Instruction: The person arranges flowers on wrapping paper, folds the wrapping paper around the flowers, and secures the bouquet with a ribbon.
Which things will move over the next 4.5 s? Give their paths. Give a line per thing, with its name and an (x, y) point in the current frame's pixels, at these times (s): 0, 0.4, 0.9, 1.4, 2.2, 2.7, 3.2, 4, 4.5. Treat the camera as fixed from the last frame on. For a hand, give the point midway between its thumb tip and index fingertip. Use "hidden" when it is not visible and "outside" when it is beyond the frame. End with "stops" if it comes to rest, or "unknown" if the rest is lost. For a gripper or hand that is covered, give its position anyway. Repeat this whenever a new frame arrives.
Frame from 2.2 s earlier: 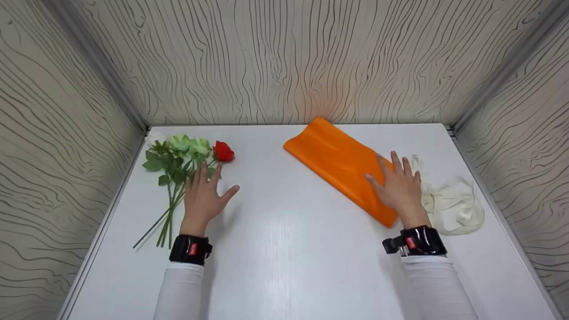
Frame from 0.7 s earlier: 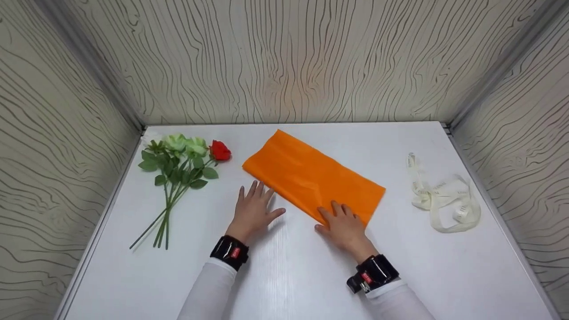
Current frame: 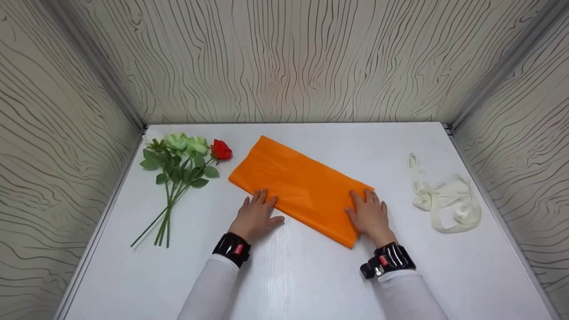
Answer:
orange-yellow wrapping paper: (302, 189) (302, 190) (302, 190) (301, 190) (301, 191) (314, 186) (312, 182) (312, 183) (307, 188)
right hand: (353, 207) (359, 206) (357, 202) (331, 212) (330, 211) (351, 217) (360, 219) (333, 227) (342, 228)

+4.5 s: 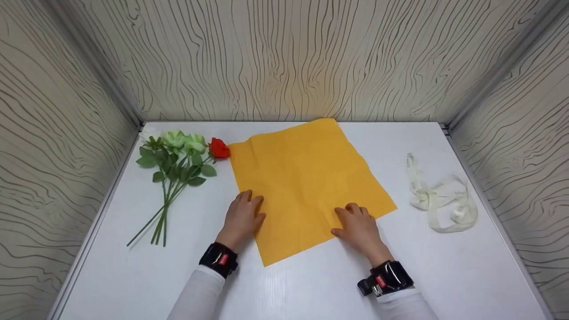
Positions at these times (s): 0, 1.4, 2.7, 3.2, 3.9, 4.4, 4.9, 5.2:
orange-yellow wrapping paper: (305, 187) (302, 200) (297, 201) stops
left hand: (270, 214) (260, 216) (256, 214) (203, 199) (172, 209) (168, 210) (169, 206) (170, 202)
right hand: (340, 227) (360, 221) (365, 214) (365, 213) (365, 213) (365, 214) (367, 209) (367, 204)

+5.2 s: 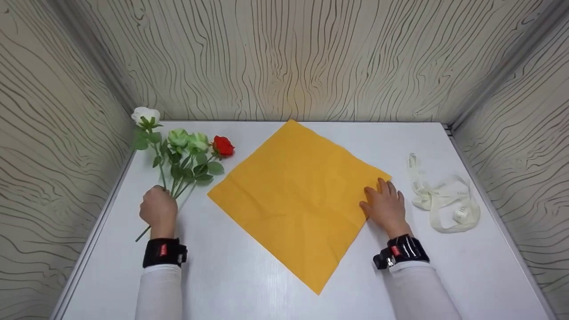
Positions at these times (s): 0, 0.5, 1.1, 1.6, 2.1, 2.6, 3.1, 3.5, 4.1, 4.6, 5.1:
white rose: (156, 150) (159, 142) (212, 147) (270, 154) (286, 156) (285, 156) (292, 150) stops
left hand: (173, 200) (168, 197) (225, 193) (279, 191) (290, 193) (287, 213) (297, 205) (297, 205) (265, 194) (194, 203) (183, 231)

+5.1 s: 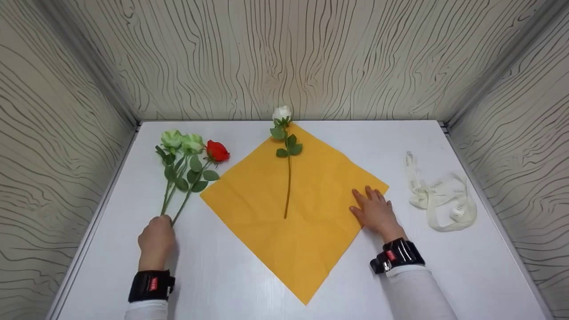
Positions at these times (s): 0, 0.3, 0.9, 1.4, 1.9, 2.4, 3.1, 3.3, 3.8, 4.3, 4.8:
red rose: (198, 178) (198, 178) (197, 167) (245, 152) (299, 149) (298, 152) stops
left hand: (178, 235) (179, 237) (188, 227) (248, 206) (300, 195) (305, 192) (306, 195) (306, 196) (285, 186) (206, 176) (173, 205)

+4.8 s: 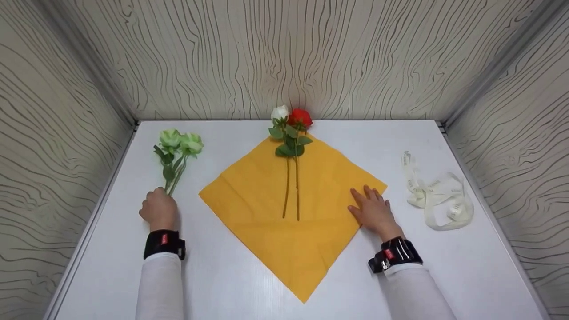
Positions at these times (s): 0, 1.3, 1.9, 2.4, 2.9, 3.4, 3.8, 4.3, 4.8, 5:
pale green rose with bare stem: (180, 171) (212, 153) (269, 151) (277, 156) stops
left hand: (172, 204) (216, 187) (273, 185) (286, 184) (285, 185) (286, 185) (284, 188) (284, 192) stops

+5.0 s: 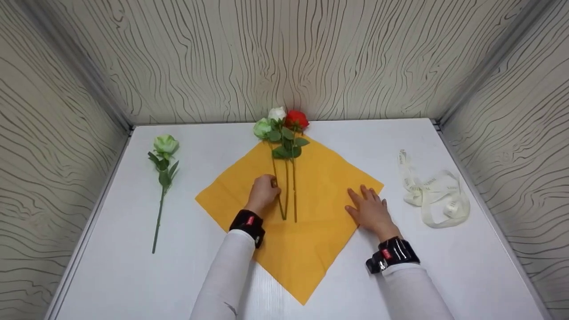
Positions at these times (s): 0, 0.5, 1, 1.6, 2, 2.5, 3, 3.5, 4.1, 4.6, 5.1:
pale green rose with leaves: (164, 177) (164, 177) (164, 177) (164, 177) (165, 175) (175, 162) (232, 138) (277, 142) (282, 146) (282, 150) (283, 151)
left hand: (285, 194) (271, 189) (183, 198) (162, 224) (163, 223) (185, 210) (246, 188) (286, 187) (291, 188) (294, 195) (296, 198)

